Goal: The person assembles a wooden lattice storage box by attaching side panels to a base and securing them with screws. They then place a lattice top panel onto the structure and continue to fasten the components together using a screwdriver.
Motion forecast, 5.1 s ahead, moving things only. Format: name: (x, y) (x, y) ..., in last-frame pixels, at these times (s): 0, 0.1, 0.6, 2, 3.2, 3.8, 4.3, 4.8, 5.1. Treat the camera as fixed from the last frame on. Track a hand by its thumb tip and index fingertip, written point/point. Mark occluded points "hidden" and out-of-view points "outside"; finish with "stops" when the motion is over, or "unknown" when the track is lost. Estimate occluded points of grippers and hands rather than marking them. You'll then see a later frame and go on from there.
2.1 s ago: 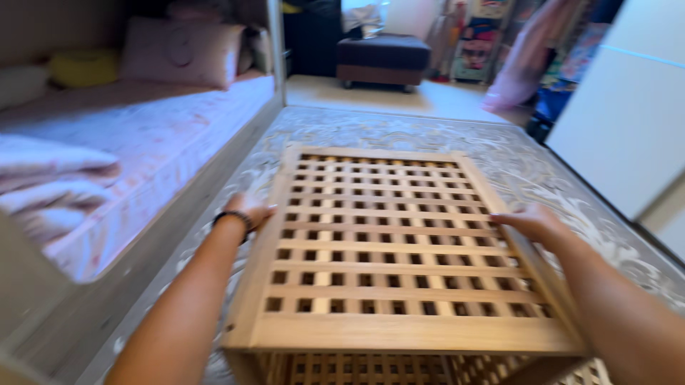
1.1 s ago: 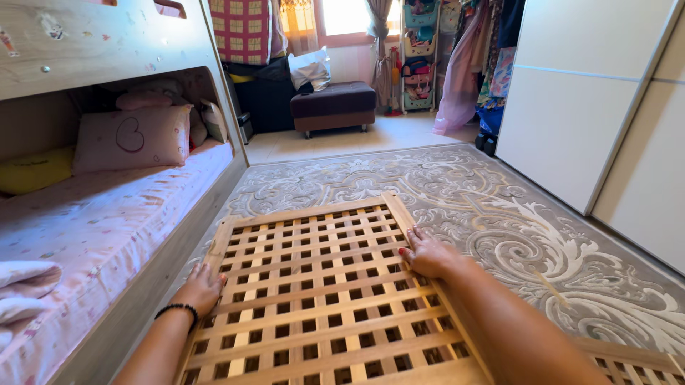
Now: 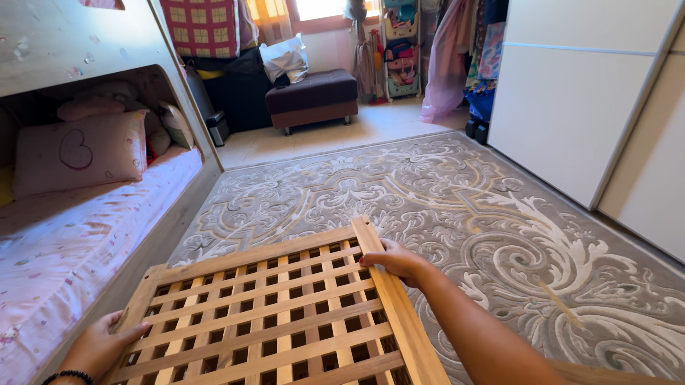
wooden lattice box panel: (262, 324) (268, 323) (245, 321) (266, 340) (258, 380) stops
left hand: (146, 324)/(120, 315) (148, 323)/(118, 315) (154, 304)/(133, 305) (152, 320)/(133, 303) outside/(456, 375) outside outside outside outside
right hand: (362, 260)/(363, 251) (370, 252)/(368, 250) (374, 333)/(366, 333) (355, 266)/(371, 238) outside/(473, 374) outside outside outside outside

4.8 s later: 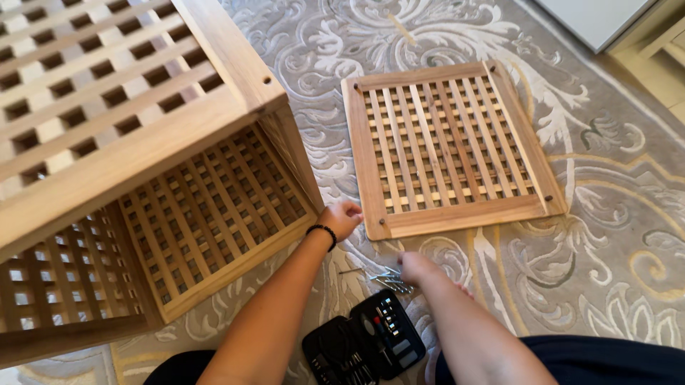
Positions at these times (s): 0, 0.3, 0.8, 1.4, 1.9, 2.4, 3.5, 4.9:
bunch of silver screws: (391, 281) (391, 281) (384, 285) hidden hidden (380, 219) (388, 224) hidden
left hand: (361, 216)/(357, 211) (364, 222)/(362, 219) (365, 246)/(362, 241) (358, 248)/(354, 243) (356, 244)/(351, 241) (357, 277)/(357, 270) (351, 227)/(353, 222) (387, 178)/(394, 179)
right hand: (401, 271)/(399, 264) (404, 279)/(401, 276) (390, 286)/(386, 273) (392, 286)/(388, 276) (402, 273)/(397, 265) (384, 219)/(381, 209) (388, 200)/(387, 201) (305, 84)/(308, 87)

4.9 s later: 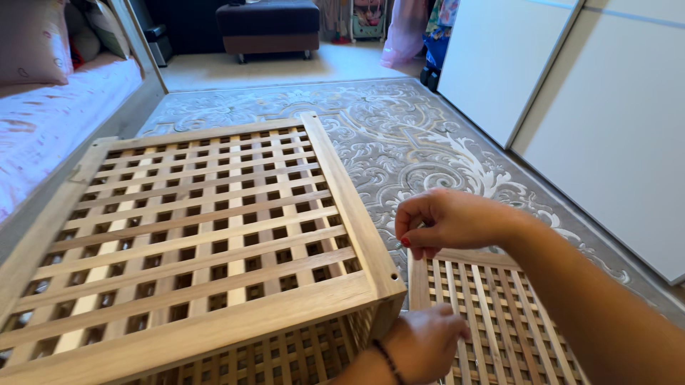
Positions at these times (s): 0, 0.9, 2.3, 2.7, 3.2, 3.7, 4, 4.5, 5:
left hand: (454, 338)/(460, 341) (365, 298)/(345, 265) (370, 310)/(346, 271) stops
right hand: (408, 242)/(408, 244) (401, 270)/(393, 261) (382, 281)/(410, 263) (396, 271)/(406, 265) (391, 274)/(409, 269) (399, 271)/(404, 266) (387, 279)/(403, 264) (383, 267)/(411, 266) (400, 276)/(407, 270)

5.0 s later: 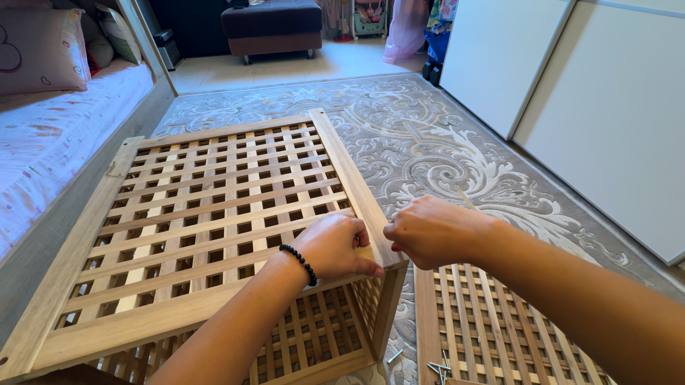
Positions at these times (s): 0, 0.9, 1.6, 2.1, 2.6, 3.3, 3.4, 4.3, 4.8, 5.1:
bunch of silver screws: (441, 369) (441, 369) (441, 369) (441, 369) (441, 369) (446, 355) (445, 357) (502, 295) (470, 116) (341, 126)
silver screw: (395, 356) (395, 356) (395, 356) (395, 356) hidden hidden hidden hidden (426, 103) (320, 142)
left hand: (379, 280)/(356, 247) (376, 276)/(355, 248) (376, 275)/(353, 249) (443, 236)/(462, 231) (426, 300)/(424, 303) (397, 345)/(396, 348) (404, 345)/(401, 341) (479, 283)/(471, 290) (436, 92)/(428, 101) (322, 134)/(323, 149)
right hand: (403, 250)/(409, 244) (387, 248)/(411, 245) (398, 252)/(412, 246) (442, 232)/(437, 231) (455, 314)/(460, 313) (447, 373)/(444, 354) (450, 371)/(445, 356) (485, 291)/(476, 289) (463, 117)/(453, 117) (338, 135)/(334, 131)

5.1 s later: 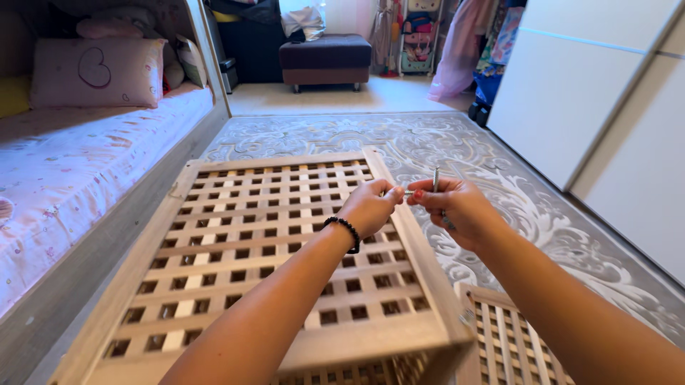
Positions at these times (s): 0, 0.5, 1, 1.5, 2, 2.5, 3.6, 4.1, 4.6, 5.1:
bunch of silver screws: (435, 195) (380, 168) (380, 150) (392, 153) (401, 153) (395, 163) (376, 146) (374, 145) (372, 147) hidden
silver screw: (393, 194) hidden hidden hidden hidden hidden (376, 170) stops
left hand: (401, 190)/(397, 203) (321, 197)/(312, 188) (303, 185)/(298, 180) (261, 183)/(260, 188) (332, 168)/(328, 175) (377, 167)/(361, 174) (380, 180)/(378, 183) stops
right hand: (419, 195)/(413, 188) (388, 175)/(388, 180) (396, 169)/(397, 168) (410, 168)/(409, 174) (408, 164)/(407, 169) (399, 168)/(398, 174) (381, 165)/(388, 162) (375, 165)/(383, 165) (379, 165)/(385, 164) (381, 166)/(381, 169)

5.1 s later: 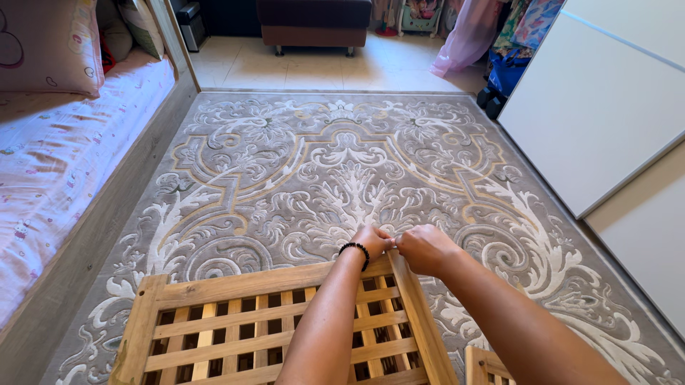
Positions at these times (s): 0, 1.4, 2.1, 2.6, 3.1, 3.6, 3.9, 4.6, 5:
bunch of silver screws: hidden hidden (411, 245) (413, 244) (407, 245) (400, 246) (397, 247) (437, 263) (440, 274)
left hand: (394, 244)/(391, 245) (395, 254)/(395, 249) (389, 246)/(380, 243) (399, 255)/(396, 242) (399, 264)/(393, 247) (400, 263)/(392, 248) (397, 263)/(391, 241) (412, 256)/(404, 253) (402, 252)/(397, 251)
right hand: (405, 253)/(405, 255) (411, 256)/(416, 257) (412, 243)/(417, 247) (413, 248)/(412, 239) (408, 251)/(405, 251) (407, 258)/(409, 256) (393, 259)/(408, 254) (427, 263)/(433, 270) (430, 272)/(434, 276)

